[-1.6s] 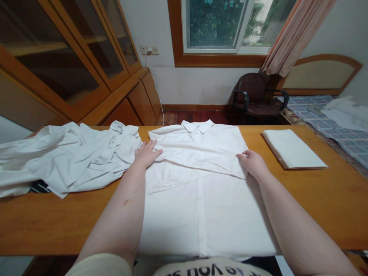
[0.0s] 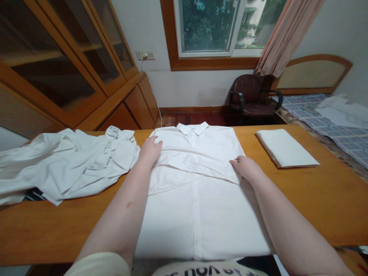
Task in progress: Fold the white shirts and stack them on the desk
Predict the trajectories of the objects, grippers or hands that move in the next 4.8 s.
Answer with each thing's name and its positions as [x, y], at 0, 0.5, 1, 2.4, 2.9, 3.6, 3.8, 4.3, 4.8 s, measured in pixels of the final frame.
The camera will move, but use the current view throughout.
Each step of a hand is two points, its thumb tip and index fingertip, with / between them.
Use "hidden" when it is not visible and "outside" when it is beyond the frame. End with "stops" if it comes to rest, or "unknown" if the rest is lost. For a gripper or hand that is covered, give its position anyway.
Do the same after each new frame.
left hand: [161, 141]/[157, 136] [145, 163]/[146, 155] [141, 161]/[143, 157] [159, 161]/[158, 151] [151, 129]/[156, 127] [154, 134]/[155, 132] [155, 134]/[155, 133] [153, 131]/[153, 127] [164, 147]/[158, 140]
right hand: [231, 161]/[234, 164] [230, 158]/[235, 162] [232, 158]/[235, 162] [212, 175]/[211, 159] unknown

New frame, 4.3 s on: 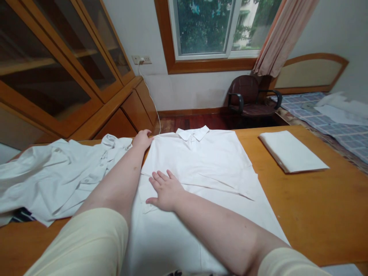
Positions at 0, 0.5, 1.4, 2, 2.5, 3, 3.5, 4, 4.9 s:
left hand: [152, 137]/[151, 134] [164, 155]/[158, 147] unknown
right hand: [145, 200]/[150, 179] [149, 196]/[155, 172] [223, 176]/[227, 162] [222, 179]/[229, 162] [222, 179]/[229, 162] [226, 176]/[228, 162] [226, 175]/[228, 162] [182, 175]/[186, 158] [222, 170]/[226, 158]

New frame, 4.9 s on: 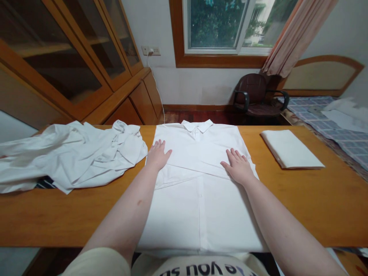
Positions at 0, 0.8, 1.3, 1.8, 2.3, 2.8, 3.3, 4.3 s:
left hand: [170, 150]/[164, 141] [151, 151]/[150, 153] [150, 150]/[149, 152] [148, 149]/[148, 151] [150, 153]/[147, 156] [143, 151]/[141, 154] [171, 157]/[168, 146] [168, 135]/[158, 129]
right hand: [222, 162]/[227, 151] [239, 151]/[235, 153] [245, 151]/[242, 152] [246, 149]/[243, 152] [246, 149]/[243, 152] [246, 150]/[243, 152] [239, 153]/[238, 150] [220, 166]/[221, 153]

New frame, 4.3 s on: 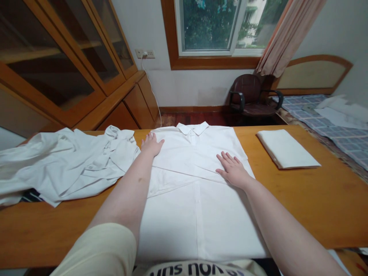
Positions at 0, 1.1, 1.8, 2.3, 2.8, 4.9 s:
left hand: [163, 139]/[153, 132] [168, 134]/[163, 127] [176, 145]/[170, 137] [152, 133]/[153, 129] [153, 133]/[152, 132] [153, 131]/[151, 133]

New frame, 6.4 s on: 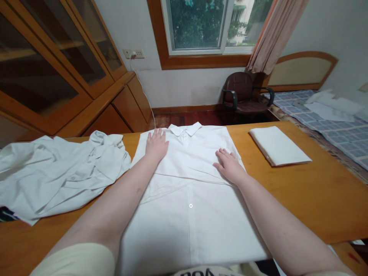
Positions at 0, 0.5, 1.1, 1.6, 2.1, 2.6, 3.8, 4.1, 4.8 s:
left hand: [168, 142]/[165, 133] [169, 150]/[166, 141] [154, 145]/[148, 135] [163, 159]/[160, 147] [159, 163]/[159, 151] [148, 200]/[160, 191] [142, 199]/[149, 196] stops
right hand: [215, 163]/[215, 152] [212, 168]/[211, 155] [212, 169]/[211, 155] [213, 168]/[214, 154] [216, 164]/[219, 154] [216, 162]/[215, 154] [237, 153]/[239, 155] [239, 151]/[241, 156] [242, 151]/[242, 153]

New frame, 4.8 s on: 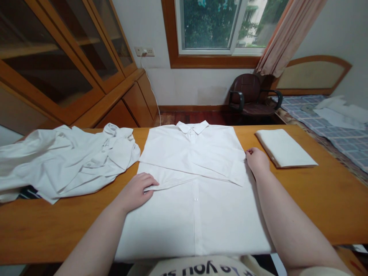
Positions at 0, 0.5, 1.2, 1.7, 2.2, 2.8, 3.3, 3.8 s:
white collared shirt: [196, 182] [196, 183] [196, 183] [195, 182] [195, 182] [195, 183] [196, 190] [195, 190]
left hand: [150, 189]/[158, 187] [151, 189]/[158, 187] [156, 171]/[157, 171] [178, 131]/[171, 124] [180, 129]/[179, 126] [182, 135]/[180, 137] [173, 172]/[177, 170] [181, 173]/[179, 167]
right hand: [247, 151]/[247, 153] [232, 152]/[235, 144] [234, 151]/[235, 142] [213, 172]/[209, 157] [213, 172]/[210, 157] unknown

